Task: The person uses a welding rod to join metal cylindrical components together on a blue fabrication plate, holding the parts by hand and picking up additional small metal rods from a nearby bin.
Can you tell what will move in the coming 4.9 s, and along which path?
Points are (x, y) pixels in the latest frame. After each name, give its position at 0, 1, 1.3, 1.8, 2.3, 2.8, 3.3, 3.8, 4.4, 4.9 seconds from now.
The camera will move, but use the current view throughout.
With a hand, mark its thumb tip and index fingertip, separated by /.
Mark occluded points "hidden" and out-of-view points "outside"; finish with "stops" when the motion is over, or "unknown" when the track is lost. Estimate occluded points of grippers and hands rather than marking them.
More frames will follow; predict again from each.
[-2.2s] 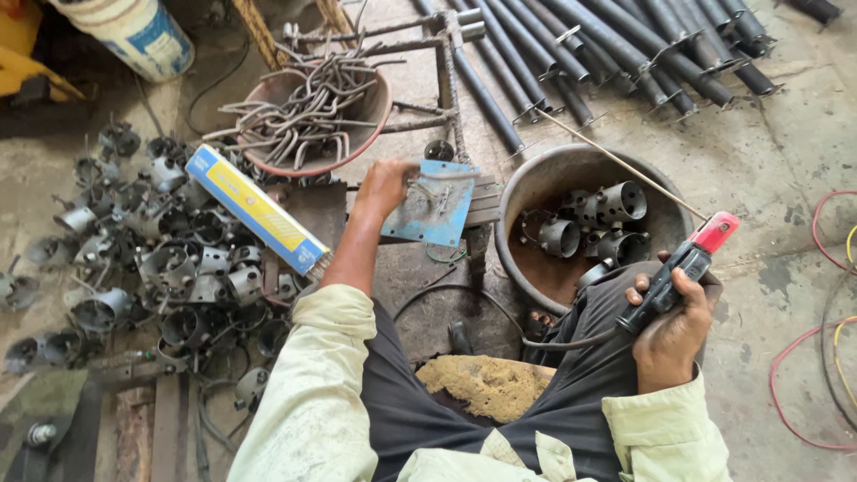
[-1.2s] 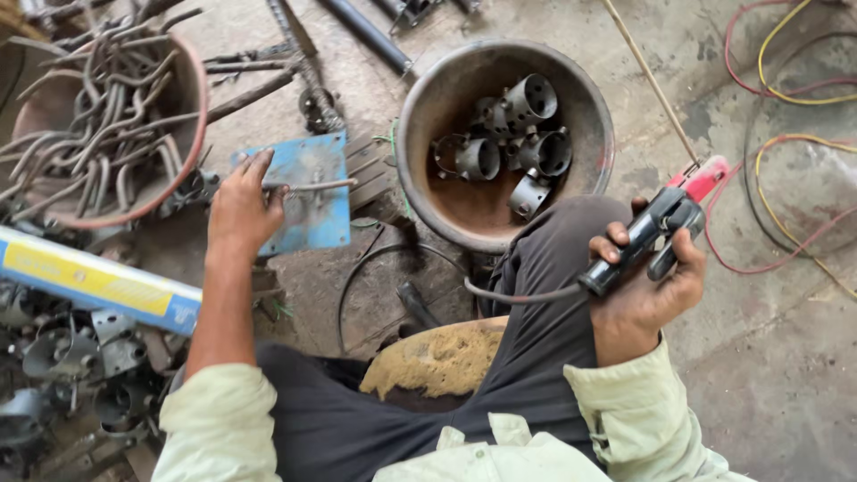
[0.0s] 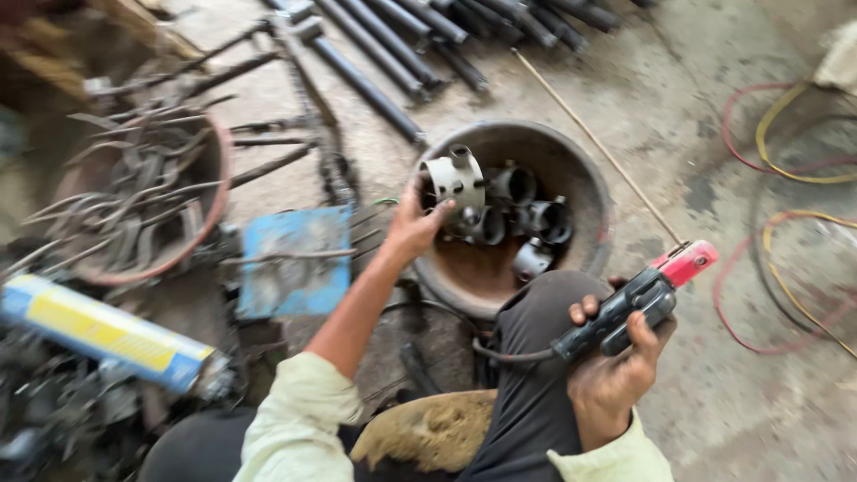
red and black electrode holder with welding rod: (635, 303) (587, 324) (587, 318) (582, 312) (501, 379) (430, 399) (416, 391) (407, 386) (405, 393) (400, 387)
perforated metal cylinder: (454, 183) (285, 261) (286, 259) (290, 256) (286, 253) (289, 251) stops
left hand: (454, 198)/(443, 170) (298, 287)/(292, 268) (303, 281)/(295, 267) (285, 300)/(234, 255) (287, 301)/(234, 250) (285, 300)/(233, 250) (287, 298)/(231, 249) (288, 295)/(233, 246) (290, 295)/(234, 247) (283, 292)/(240, 251)
right hand: (640, 316)/(659, 287) (576, 340)/(609, 310) (576, 337)/(605, 311) (570, 333)/(600, 306) (458, 412)/(526, 374) (408, 432)/(440, 403) (399, 422)/(426, 391) (390, 417)/(413, 383) (389, 423)/(415, 394) (384, 418)/(404, 384)

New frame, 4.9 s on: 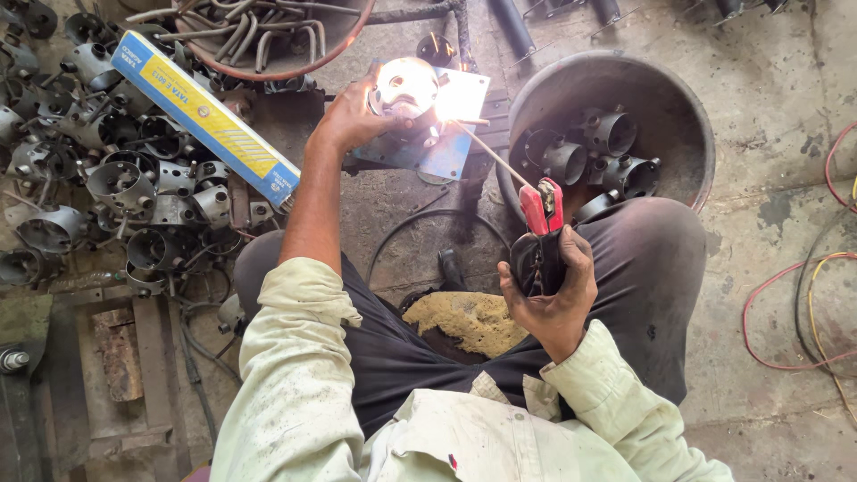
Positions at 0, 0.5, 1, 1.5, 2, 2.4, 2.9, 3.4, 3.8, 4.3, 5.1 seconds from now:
red and black electrode holder with welding rod: (541, 238) (533, 241) (539, 239) (541, 240) (537, 238) (535, 238) (565, 242) (571, 237) (590, 235) (572, 242) (547, 238)
left hand: (406, 128)/(374, 71) (407, 130)/(374, 60) (409, 127)/(382, 83) (405, 129)/(383, 69) (406, 130)/(367, 61) (406, 125)/(379, 73) (406, 126)/(369, 60) (413, 126)/(367, 88) (388, 91)/(363, 80) (409, 143)/(382, 58) (419, 138)/(376, 53)
right hand: (502, 265)/(558, 233) (499, 267)/(550, 237) (500, 266)/(556, 233) (501, 265)/(560, 241) (497, 265)/(554, 236) (497, 265)/(553, 237) (514, 262)/(587, 245) (521, 259)/(592, 241) (536, 254)/(613, 238) (523, 264)/(596, 243) (507, 264)/(567, 238)

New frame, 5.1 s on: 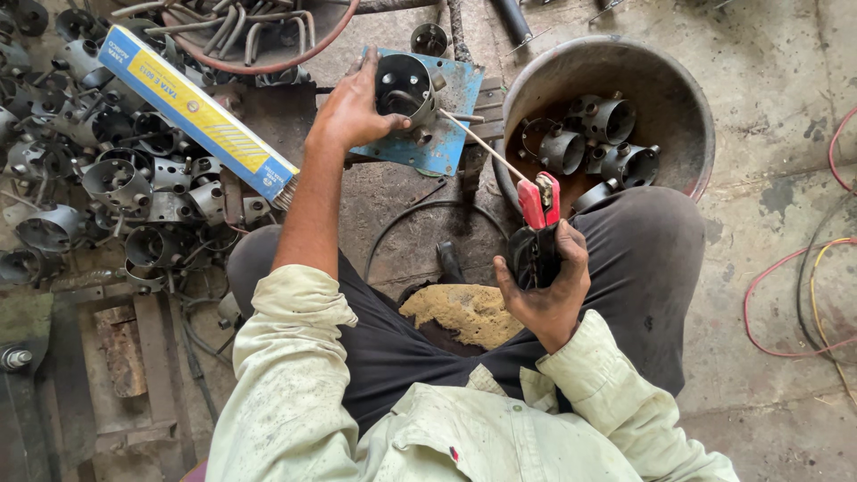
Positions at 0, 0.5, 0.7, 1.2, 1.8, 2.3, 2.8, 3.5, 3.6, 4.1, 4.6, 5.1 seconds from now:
left hand: (410, 133)/(363, 47) (406, 132)/(358, 43) (409, 127)/(361, 43) (409, 124)/(371, 47) (396, 124)/(363, 62) (404, 125)/(360, 33) (410, 128)/(364, 39) (386, 115)/(369, 37) (395, 115)/(366, 42) (405, 127)/(365, 42) (409, 128)/(366, 41) (412, 124)/(370, 34)

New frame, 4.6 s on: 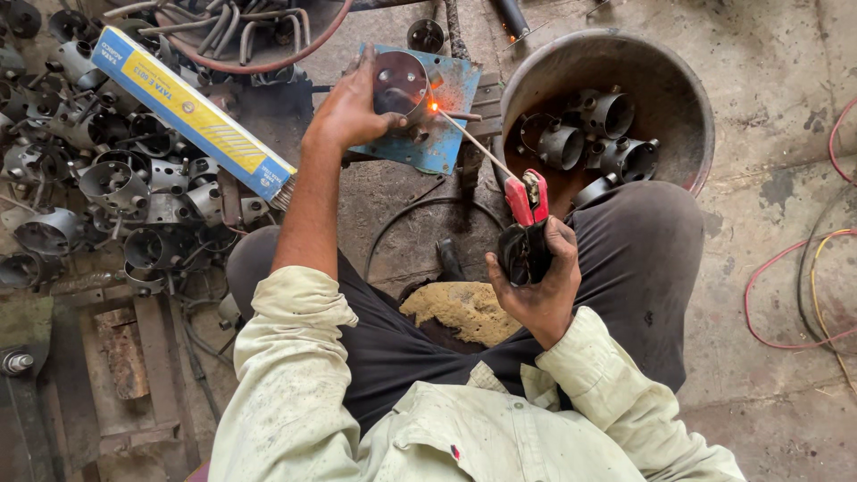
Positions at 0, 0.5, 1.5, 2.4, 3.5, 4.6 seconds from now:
red and black electrode holder with welding rod: (525, 228) (522, 228) (565, 221) (581, 228) (687, 219) (653, 230)
perforated metal cylinder: (399, 88) (396, 91) (387, 93) (64, 205) hidden hidden
bent metal rod: (438, 112) (434, 114) (427, 117) (15, 211) hidden hidden
left hand: (403, 128)/(359, 40) (406, 123)/(362, 33) (404, 138)/(344, 48) (62, 196)/(104, 198) outside (378, 113)/(395, 95)
right hand: (490, 255)/(544, 224) (487, 257)/(540, 226) (517, 244)/(588, 225) (536, 254)/(603, 234) (624, 235)/(708, 228) (604, 244)/(674, 234)

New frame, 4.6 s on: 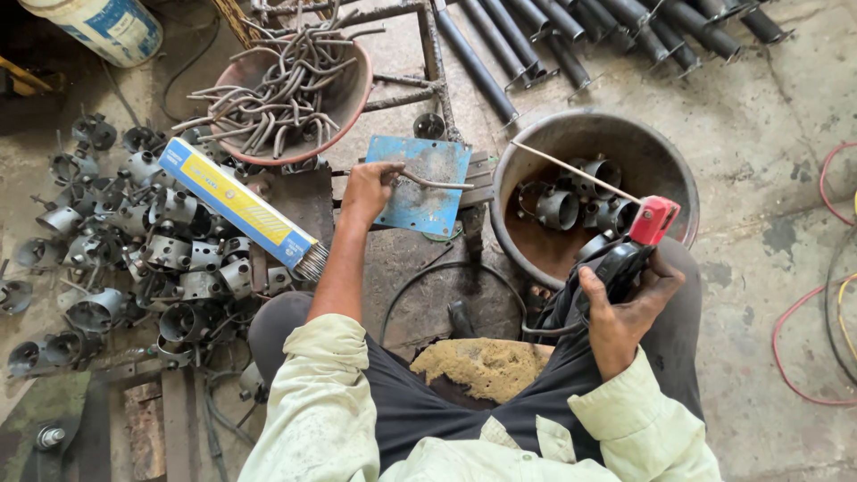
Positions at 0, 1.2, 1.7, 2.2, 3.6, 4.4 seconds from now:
red and black electrode holder with welding rod: (627, 254) (792, 294) (762, 268) (685, 279) (658, 280) (603, 336)
perforated metal cylinder: (557, 208) (587, 208) (590, 209) (426, 212) (405, 204) (422, 193)
bent metal rod: (426, 182) (419, 192) (419, 192) (419, 192) (419, 192) (435, 216)
left hand: (388, 179)/(401, 163) (585, 223)/(556, 198) (575, 198)/(577, 191) (399, 210)/(397, 192) (420, 194)/(404, 140) (410, 230)/(433, 158)
right hand: (586, 271)/(646, 257) (804, 312)/(798, 296) (761, 275)/(788, 265) (663, 269)/(709, 270) (632, 283)/(679, 273) (541, 355)/(625, 339)

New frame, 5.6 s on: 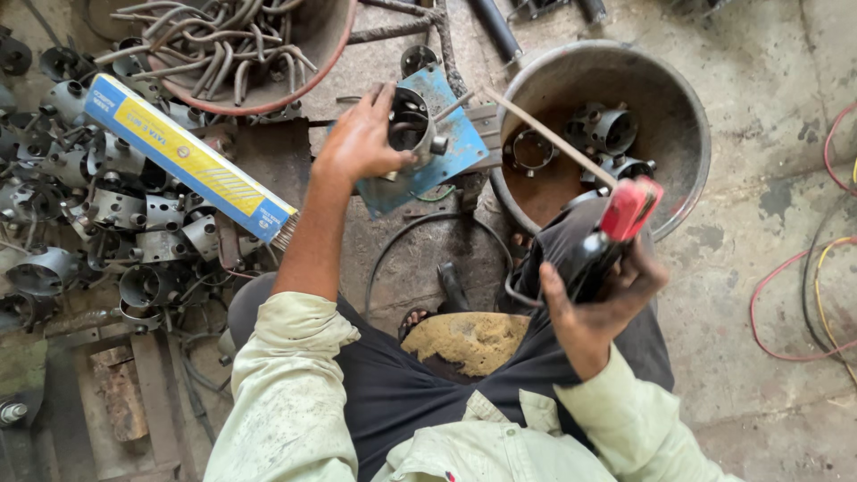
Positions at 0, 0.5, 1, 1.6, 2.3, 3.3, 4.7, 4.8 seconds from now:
red and black electrode holder with welding rod: (607, 242) (564, 251) (542, 254) (538, 253) (537, 253) (532, 250) (531, 244) (527, 244)
bent metal rod: (431, 119) (424, 130) (431, 137) stops
left hand: (419, 172)/(386, 82) (387, 175)/(384, 82) (383, 176)/(395, 88) (401, 170)/(391, 85) (404, 170)/(384, 86) (405, 167)/(385, 86) (396, 159)/(385, 84) (392, 154)/(383, 85)
right hand: (547, 270)/(631, 252) (513, 281)/(587, 255) (497, 285)/(563, 261) (496, 284)/(559, 257) (495, 284)/(559, 259) (491, 281)/(550, 255) (491, 276)/(550, 245) (490, 276)/(547, 245)

